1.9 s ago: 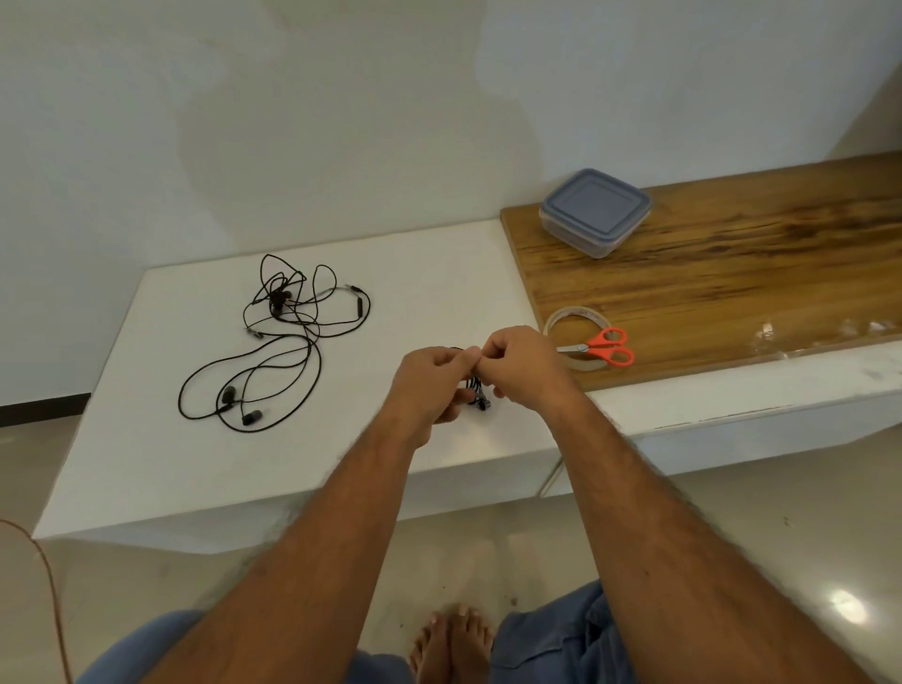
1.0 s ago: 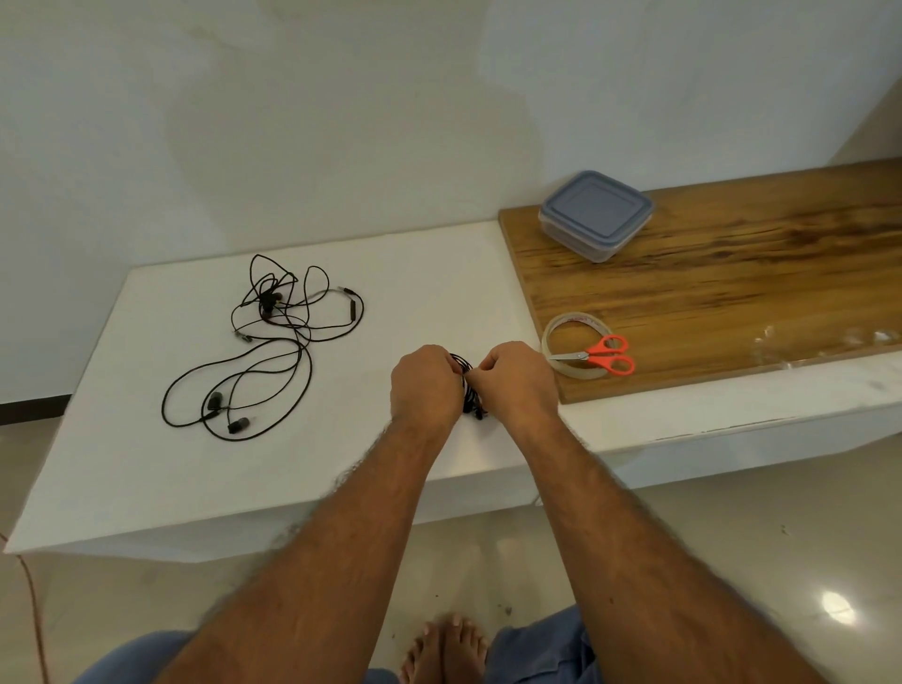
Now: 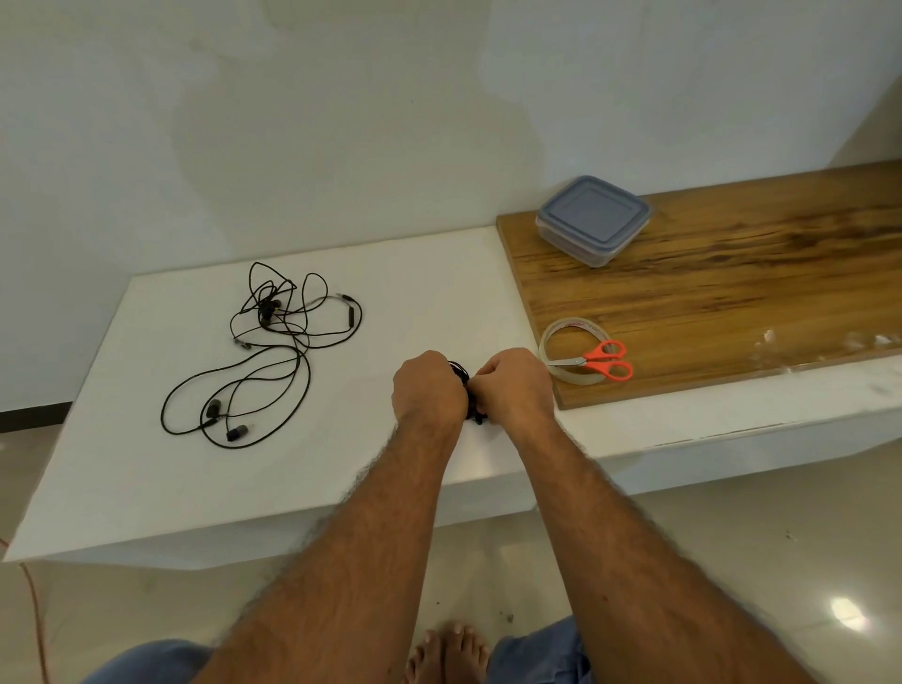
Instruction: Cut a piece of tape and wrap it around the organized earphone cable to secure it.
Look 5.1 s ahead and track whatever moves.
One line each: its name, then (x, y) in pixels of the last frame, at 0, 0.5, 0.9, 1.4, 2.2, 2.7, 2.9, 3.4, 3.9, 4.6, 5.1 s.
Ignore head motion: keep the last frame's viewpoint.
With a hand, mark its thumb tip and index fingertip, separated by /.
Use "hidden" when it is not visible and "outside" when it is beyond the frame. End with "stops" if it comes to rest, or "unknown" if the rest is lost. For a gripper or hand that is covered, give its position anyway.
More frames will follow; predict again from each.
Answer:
coiled black earphones: (467, 391) (464, 389) (458, 384) (456, 382) (451, 378) (458, 381) stops
left hand: (442, 387)/(445, 390) (452, 386)/(450, 392) (467, 397)/(468, 396) (469, 394)/(469, 394) (456, 392)/(457, 385) (458, 395)/(461, 389) (456, 396)/(457, 391) (459, 397)/(462, 392) (458, 395)/(460, 395) (460, 391)/(445, 390) (452, 385)/(456, 371)
right hand: (482, 392)/(473, 398) (476, 392)/(472, 395) (470, 387)/(470, 391) (466, 380)/(466, 383) (476, 384)/(478, 394) (458, 383)/(471, 390) (458, 383)/(471, 387) (465, 392)/(462, 394) (467, 390)/(455, 384) (452, 375)/(450, 382) (453, 368)/(452, 375)

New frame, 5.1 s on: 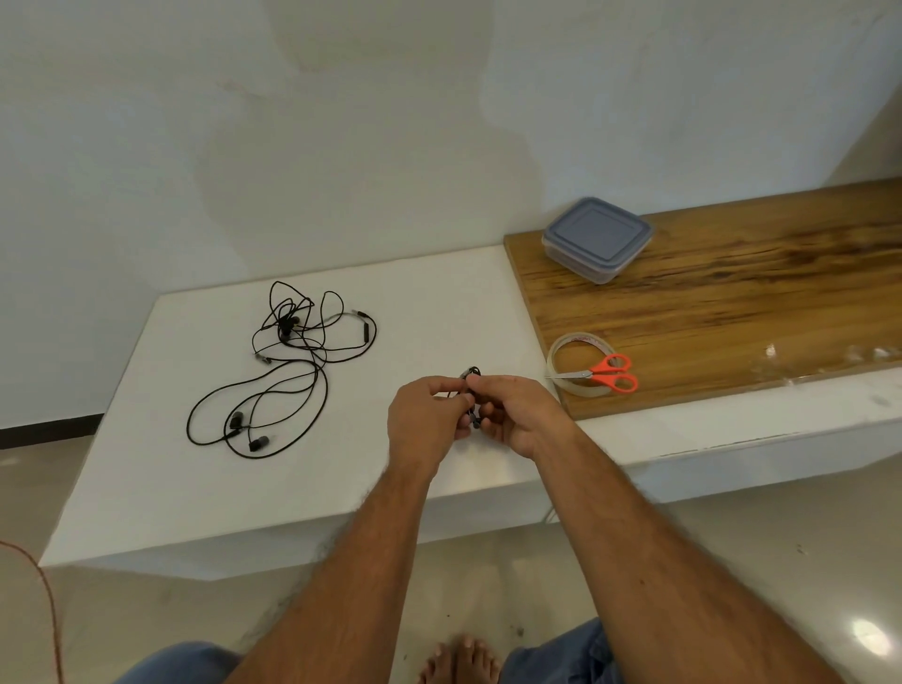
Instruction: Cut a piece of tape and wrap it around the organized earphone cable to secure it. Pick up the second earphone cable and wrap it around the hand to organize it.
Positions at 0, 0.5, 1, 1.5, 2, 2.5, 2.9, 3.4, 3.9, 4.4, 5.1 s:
coiled black earphones: (472, 398) (467, 399) (464, 389) (462, 386) (452, 380) (451, 380) (445, 387) (448, 390) (448, 399) (457, 403) (447, 407)
left hand: (464, 397)/(467, 384) (462, 394)/(468, 386) (458, 395)/(457, 387) (458, 392)/(464, 383) (452, 393)/(469, 387) (450, 391)/(463, 380) (398, 371)/(401, 380) (434, 389)/(436, 400) (432, 397)/(435, 403) (439, 391)/(442, 401) (377, 394)/(382, 415)
right hand: (464, 381)/(463, 388) (464, 370)/(475, 392) (464, 384)/(466, 393) (464, 387)/(463, 394) (455, 384)/(458, 395) (463, 381)/(464, 391) (461, 381)/(469, 389) (466, 382)/(474, 390) (467, 396)/(471, 403) (478, 399)/(480, 415) (449, 384)/(450, 390)

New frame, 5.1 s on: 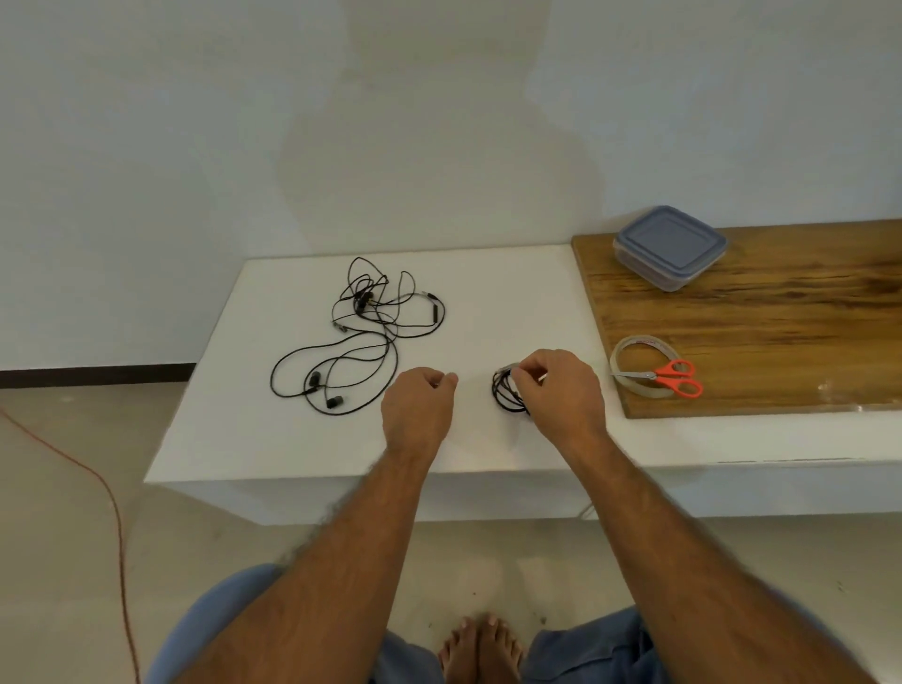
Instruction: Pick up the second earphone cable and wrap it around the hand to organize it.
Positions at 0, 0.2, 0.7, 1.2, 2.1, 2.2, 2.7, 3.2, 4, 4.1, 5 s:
black earphones with long cable: (338, 371) (338, 371) (345, 370) (336, 373) (305, 237) (285, 200) hidden hidden hidden hidden hidden
left hand: (451, 369)/(453, 389) (407, 367)/(404, 372) (367, 413)/(343, 387) (353, 404)/(357, 409) (270, 260)/(276, 234) (231, 219)/(257, 214) unknown
right hand: (519, 368)/(518, 374) (457, 372)/(460, 372) (384, 373)/(398, 374) (369, 391)/(378, 389) (121, 11)/(119, 34) outside unknown

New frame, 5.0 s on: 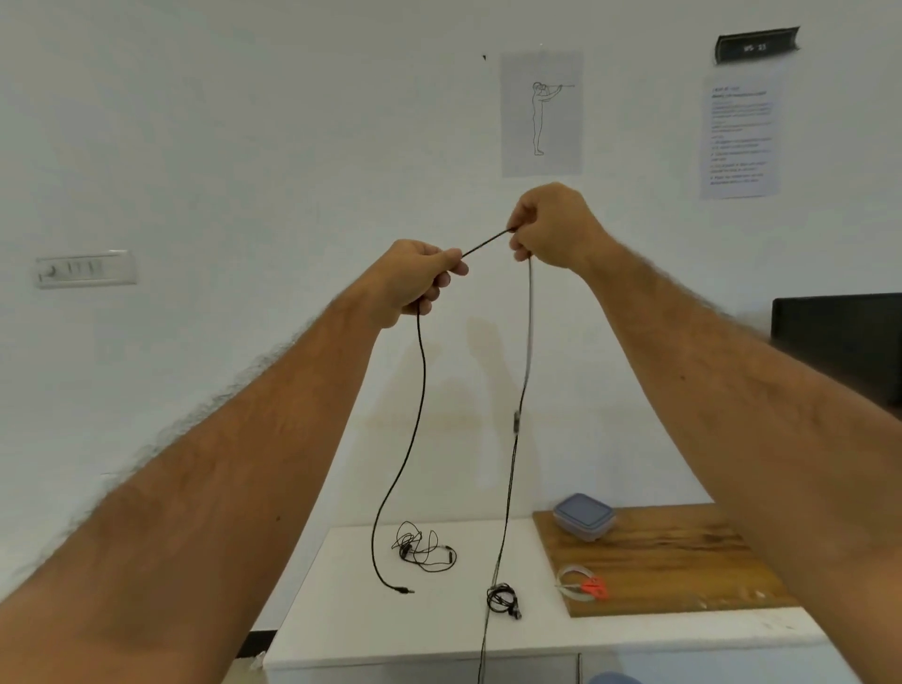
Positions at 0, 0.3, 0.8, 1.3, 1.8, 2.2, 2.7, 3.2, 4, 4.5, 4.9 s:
black earphones with long cable: (500, 240) (495, 288) (511, 298) (518, 294) (513, 292) (522, 277) (524, 281) (544, 274) (516, 366) (462, 401) (455, 443)
left hand: (459, 250)/(465, 274) (472, 251)/(474, 276) (475, 252)/(478, 282) (477, 240)/(474, 273) (465, 241)/(470, 274) (455, 251)/(465, 280) (450, 266)/(472, 290) (449, 288)/(470, 312) (519, 287)/(538, 316) (458, 291)/(486, 313) (443, 349)/(468, 354)
right hand: (524, 241)/(512, 238) (478, 272)/(462, 260) (477, 275)/(465, 263) (471, 252)/(463, 254) (480, 255)/(468, 255) (502, 226)/(497, 234) (486, 243)/(487, 250) (519, 222)/(518, 231) (501, 299)/(496, 301) (461, 404)/(454, 415) (459, 462)/(453, 464)

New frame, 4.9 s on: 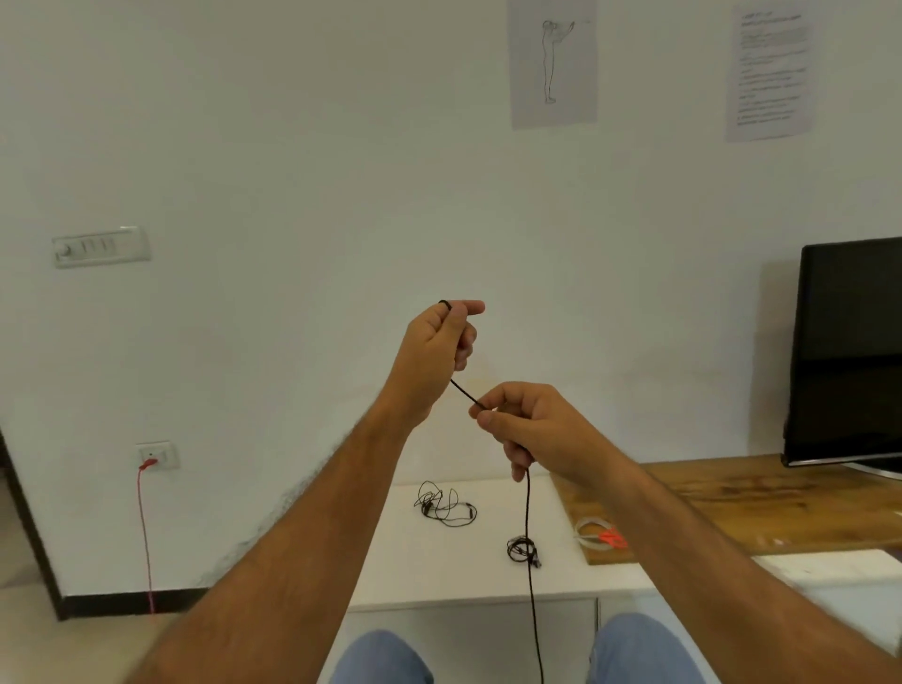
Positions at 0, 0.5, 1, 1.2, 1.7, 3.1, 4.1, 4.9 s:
black earphones with long cable: (472, 399) (487, 398) (495, 409) (505, 423) (471, 410) (498, 436) (498, 473) (490, 450)
left hand: (456, 306)/(483, 310) (472, 376)/(490, 404) (492, 387)/(511, 425) (497, 388)/(516, 420) (467, 346)/(502, 355) (498, 383)/(524, 407) (491, 441)/(517, 479) (484, 401)/(502, 432)
right hand: (477, 417)/(471, 419) (493, 396)/(491, 403) (500, 385)/(498, 381) (496, 390)/(494, 393) (478, 461)/(460, 465) (497, 459)/(490, 474) (506, 460)/(504, 466) (490, 462)/(481, 472)

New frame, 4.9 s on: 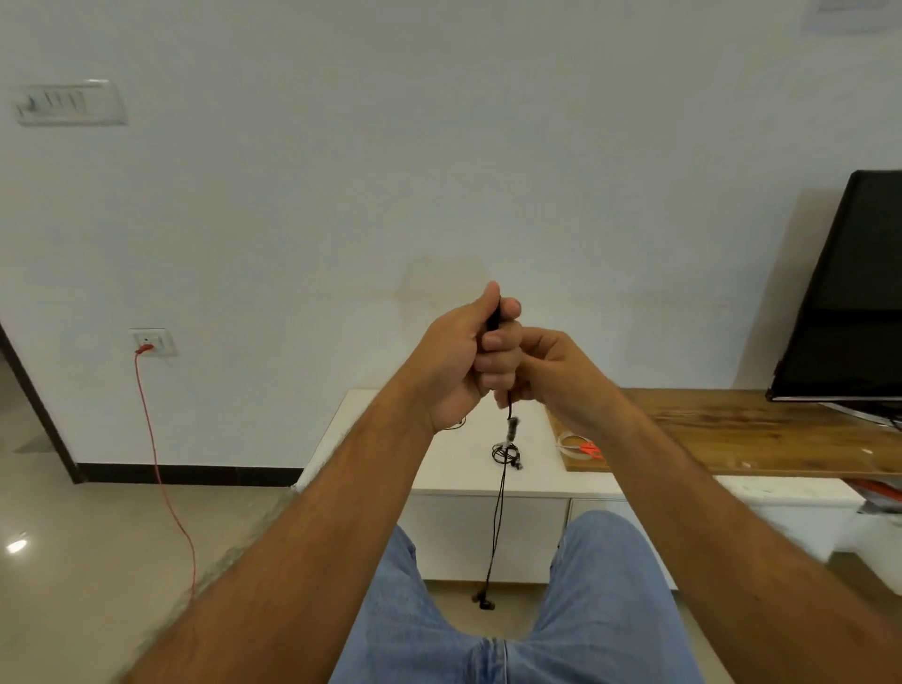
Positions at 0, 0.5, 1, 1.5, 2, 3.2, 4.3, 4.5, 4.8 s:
black earphones with long cable: (496, 338) (466, 325) (485, 346) (505, 355) (510, 356) (477, 332) (519, 343) (512, 339) (487, 336)
left hand: (496, 285)/(513, 317) (464, 248)/(502, 276) (484, 276)/(526, 350) (514, 289)/(530, 350) (518, 298)/(536, 347) (474, 263)/(504, 298) (525, 299)/(527, 349) (520, 300)/(505, 343) (489, 295)/(473, 331)
right hand: (493, 354)/(483, 362) (479, 385)/(464, 390) (512, 351)/(512, 362) (521, 316)/(516, 313) (538, 300)/(528, 296) (495, 387)/(479, 395) (534, 310)/(526, 308) (529, 313)/(514, 318) (517, 327)/(495, 339)

